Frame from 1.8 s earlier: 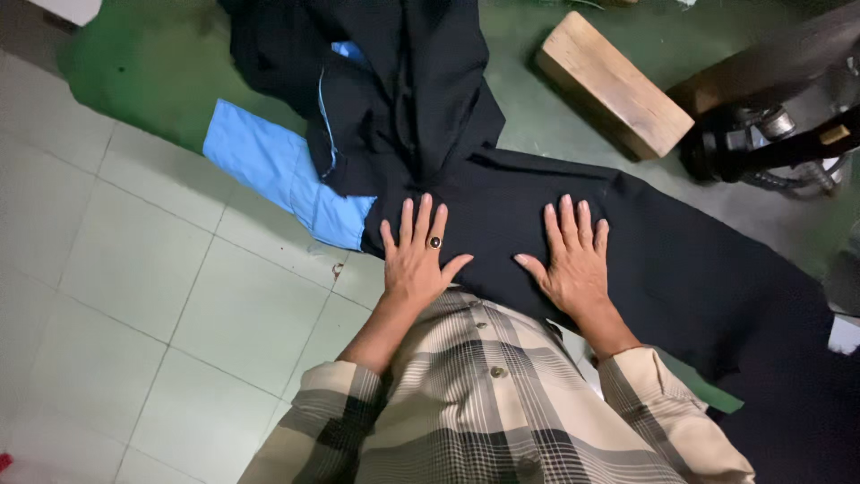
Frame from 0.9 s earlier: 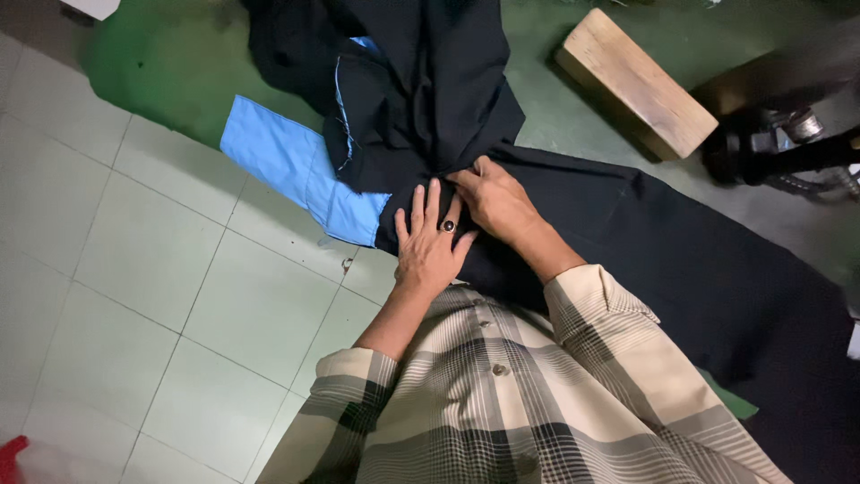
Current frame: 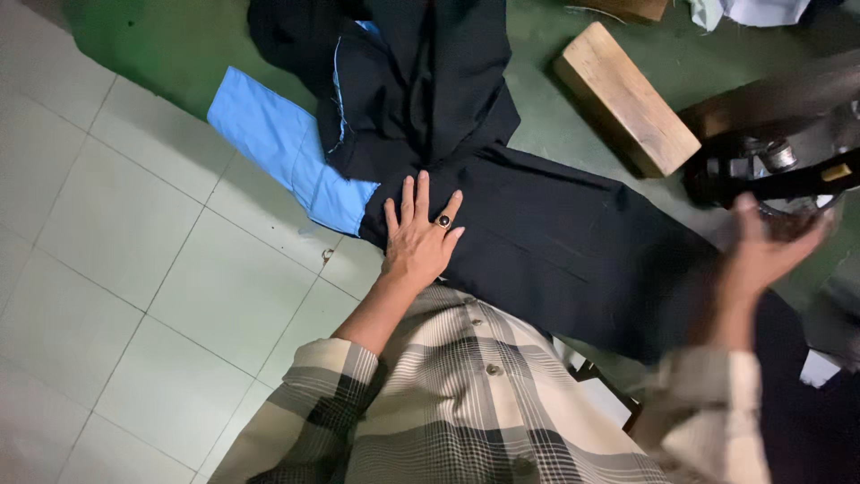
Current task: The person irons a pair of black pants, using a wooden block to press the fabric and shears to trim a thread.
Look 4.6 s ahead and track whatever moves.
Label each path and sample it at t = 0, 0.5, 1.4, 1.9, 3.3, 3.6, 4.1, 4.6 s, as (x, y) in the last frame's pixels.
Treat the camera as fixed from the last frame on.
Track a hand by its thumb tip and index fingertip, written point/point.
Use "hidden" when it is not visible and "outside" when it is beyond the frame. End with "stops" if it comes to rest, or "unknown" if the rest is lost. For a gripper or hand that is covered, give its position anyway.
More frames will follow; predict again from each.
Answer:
steam iron: (779, 148) (738, 208) (468, 234) (451, 225) (494, 245) (504, 258) (460, 224) (519, 254)
left hand: (461, 229)/(459, 193) (461, 230)/(459, 191) (397, 185)/(411, 166) (405, 245)/(409, 229) (411, 234)/(419, 222) (420, 220)/(431, 184) (390, 215)/(397, 178) (422, 250)/(438, 230)
right hand: (747, 199)/(823, 208) (767, 207)/(780, 170) (450, 222)/(494, 218) (427, 212)/(470, 205) (479, 237)/(520, 230) (489, 252)/(531, 247) (434, 207)/(475, 208) (493, 265)/(531, 262)

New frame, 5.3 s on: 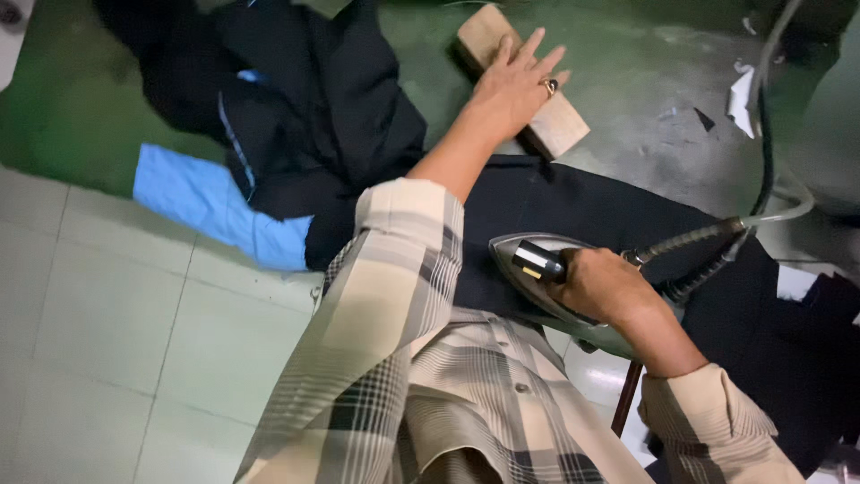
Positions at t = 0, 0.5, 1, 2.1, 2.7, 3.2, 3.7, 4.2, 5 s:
black pants with blue pockets: (396, 175) (396, 175) (396, 175) (396, 175) (435, 225) (439, 125) (387, 174) (403, 174) (369, 230)
steam iron: (554, 276) (588, 279) (614, 201) (661, 90) stops
wooden pressing block: (524, 83) (453, 220) (415, 219) (521, 71) (494, 40) stops
left hand: (540, 93)/(565, 75) (466, 260)/(478, 196) (426, 257)/(442, 204) (501, 114)/(507, 110) (429, 218)/(427, 203) (297, 175)/(319, 165) (330, 233)/(343, 230) (365, 192)/(328, 183) (255, 280)/(246, 244)
right hand: (548, 288)/(566, 277) (575, 286)/(597, 284) (627, 219)/(648, 197) (594, 241)/(595, 234) (680, 236)/(668, 237) (683, 258)/(669, 247) (639, 305)/(632, 282) (496, 278)/(484, 260) (480, 222)/(464, 192)

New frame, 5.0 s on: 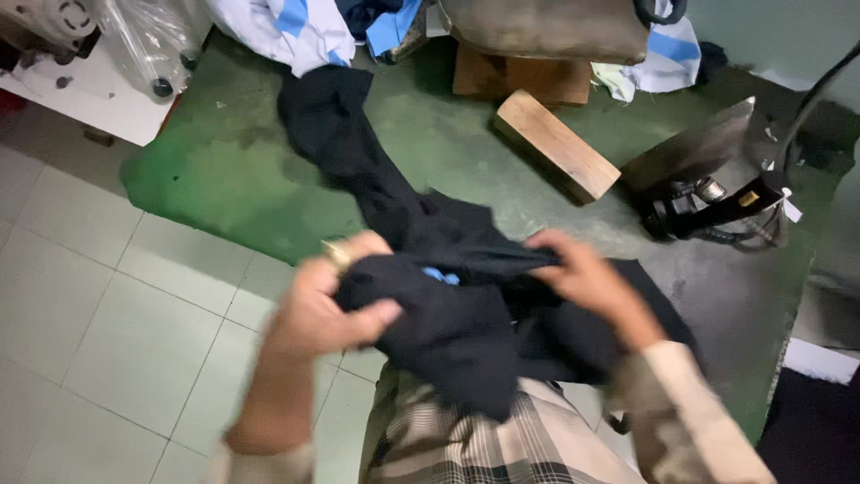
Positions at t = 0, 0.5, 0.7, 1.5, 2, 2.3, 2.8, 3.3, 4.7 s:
black pants with blue pockets: (450, 276) (492, 221) (472, 224) (476, 235) (458, 218) (450, 219) (365, 209) (372, 205) (446, 180)
left hand: (398, 300)/(394, 272) (393, 211)/(418, 187) (482, 318)/(478, 317) (419, 255)/(417, 257) (531, 301)/(522, 304) (529, 288)/(533, 273) (341, 252)/(355, 197) (452, 282)/(453, 255) (375, 218)/(389, 213)
right hand: (543, 278)/(531, 251) (649, 266)/(643, 261) (561, 343)/(584, 350) (637, 283)/(647, 280) (592, 364)/(620, 388) (582, 371)/(579, 391) (543, 293)/(541, 316) (537, 308)/(542, 308) (653, 327)/(672, 328)

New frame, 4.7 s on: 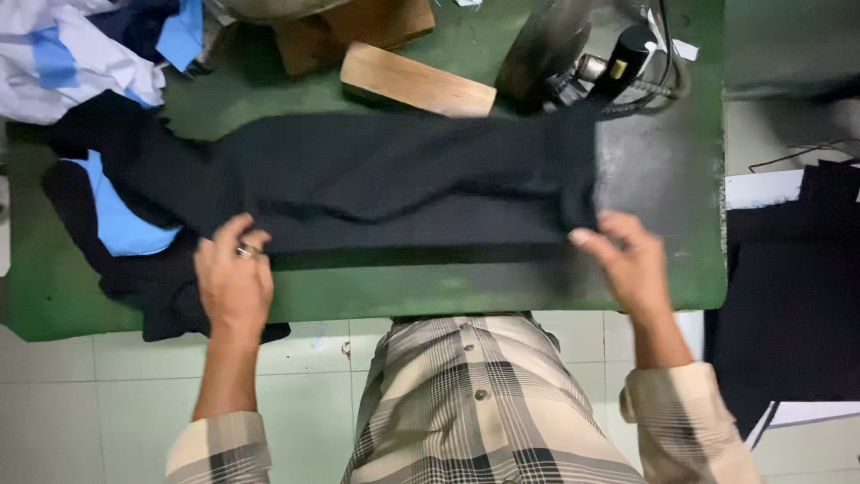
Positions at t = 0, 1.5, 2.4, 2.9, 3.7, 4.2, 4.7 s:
black pants with blue pockets: (296, 188) (293, 229) (281, 227) (264, 222) stops
left hand: (256, 254)/(268, 242) (288, 189)/(253, 181) (336, 176)/(335, 176) (347, 164)/(353, 169) (510, 267)/(518, 251) (502, 274)/(508, 253) (486, 281)/(466, 243)
right hand: (577, 237)/(595, 228) (517, 226)/(529, 208) (491, 213)/(493, 187) (453, 261)/(475, 213) (523, 242)/(526, 232) (542, 226)/(554, 238) (567, 88)/(592, 76)

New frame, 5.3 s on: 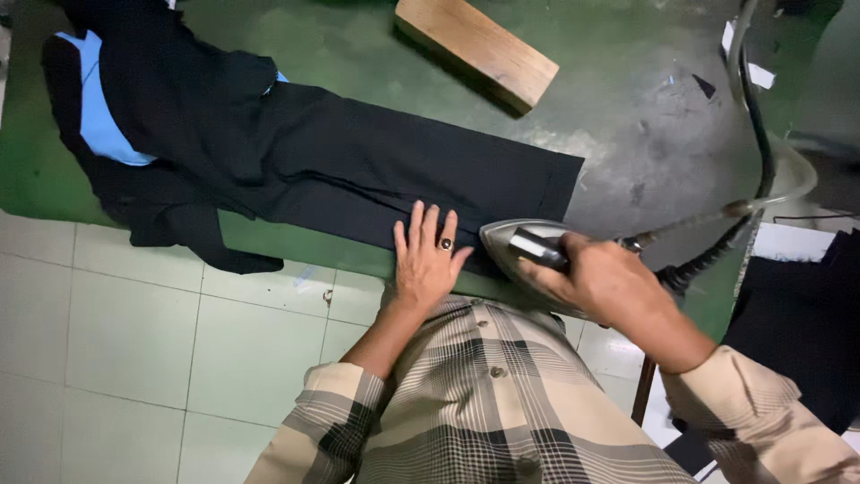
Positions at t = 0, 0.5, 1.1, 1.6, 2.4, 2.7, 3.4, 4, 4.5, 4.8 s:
steam iron: (544, 258) (478, 238) (412, 217) (436, 226) (526, 293) (548, 312) (564, 317) (557, 279) (422, 213) (458, 221)
left hand: (472, 250)/(453, 214) (387, 222)/(373, 191) (327, 218)/(327, 200) (464, 302)/(456, 294) (465, 223)/(468, 213) (550, 239)/(563, 197) (543, 241)/(563, 196) (454, 239)/(458, 212) (384, 110)/(389, 90) (485, 76)/(543, 30)
right hand: (529, 271)/(562, 264) (447, 240)/(491, 234) (381, 227)/(421, 211) (407, 227)/(454, 207) (492, 319)/(534, 305) (517, 328)/(560, 326) (552, 311)/(584, 334) (541, 275)/(578, 297) (378, 223)/(419, 220) (417, 243)/(454, 228)

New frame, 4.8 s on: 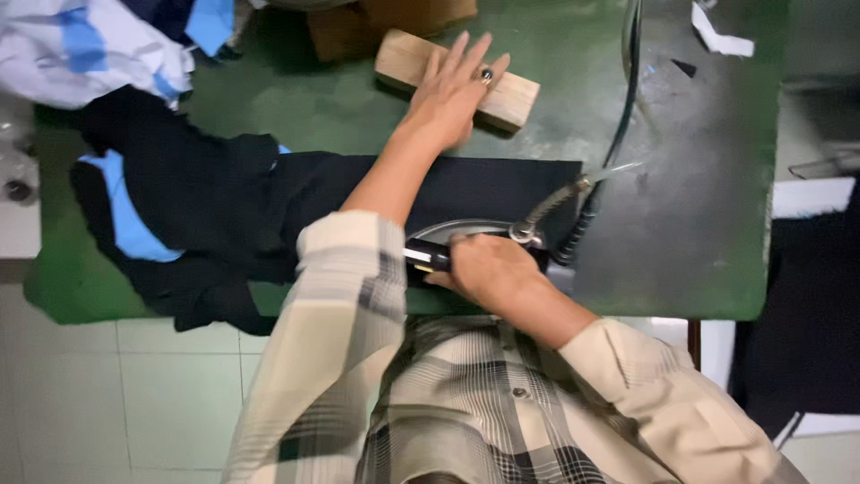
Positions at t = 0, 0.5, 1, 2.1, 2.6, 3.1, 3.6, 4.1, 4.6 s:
steam iron: (464, 253) (589, 263) (607, 207) (620, 73) stops
wooden pressing block: (457, 81) (450, 129) (469, 248) (434, 238) (430, 236) (406, 219) stops
large tailor's shears: hidden hidden hidden outside outside (606, 346) (567, 343) (566, 347) (570, 361)
left hand: (461, 109)/(505, 58) (476, 159)/(480, 92) (495, 278)/(508, 246) (481, 269)/(472, 215) (452, 264)/(457, 225) (511, 247)/(514, 244) (544, 266)/(550, 256) (551, 269)/(551, 265) (534, 246)/(533, 244)
right hand: (430, 280)/(462, 258) (562, 260)/(600, 257) (612, 208)/(632, 177) outside outside (605, 316)/(579, 326) (544, 321)/(535, 346) (545, 322)/(544, 344) (542, 322)/(529, 341)

